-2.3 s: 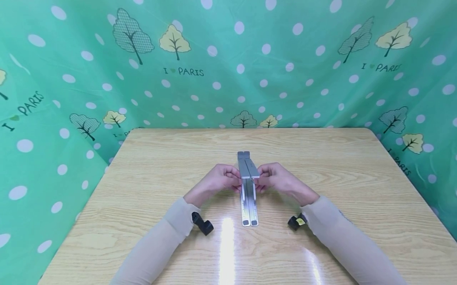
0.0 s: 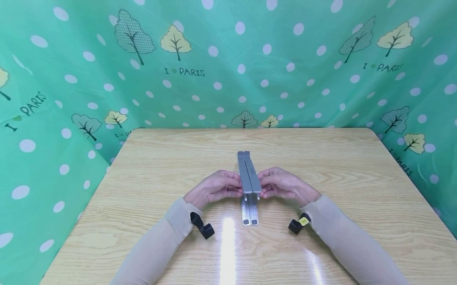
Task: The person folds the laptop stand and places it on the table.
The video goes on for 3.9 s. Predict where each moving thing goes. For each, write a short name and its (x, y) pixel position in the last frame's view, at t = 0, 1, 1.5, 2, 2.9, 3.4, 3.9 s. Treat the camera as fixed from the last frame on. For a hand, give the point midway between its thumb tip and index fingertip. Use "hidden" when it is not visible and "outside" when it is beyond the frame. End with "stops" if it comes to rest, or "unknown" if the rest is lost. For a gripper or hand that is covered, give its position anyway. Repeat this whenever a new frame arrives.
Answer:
silver folding laptop stand: (249, 185) (248, 181) (248, 178) (247, 176) (246, 173) stops

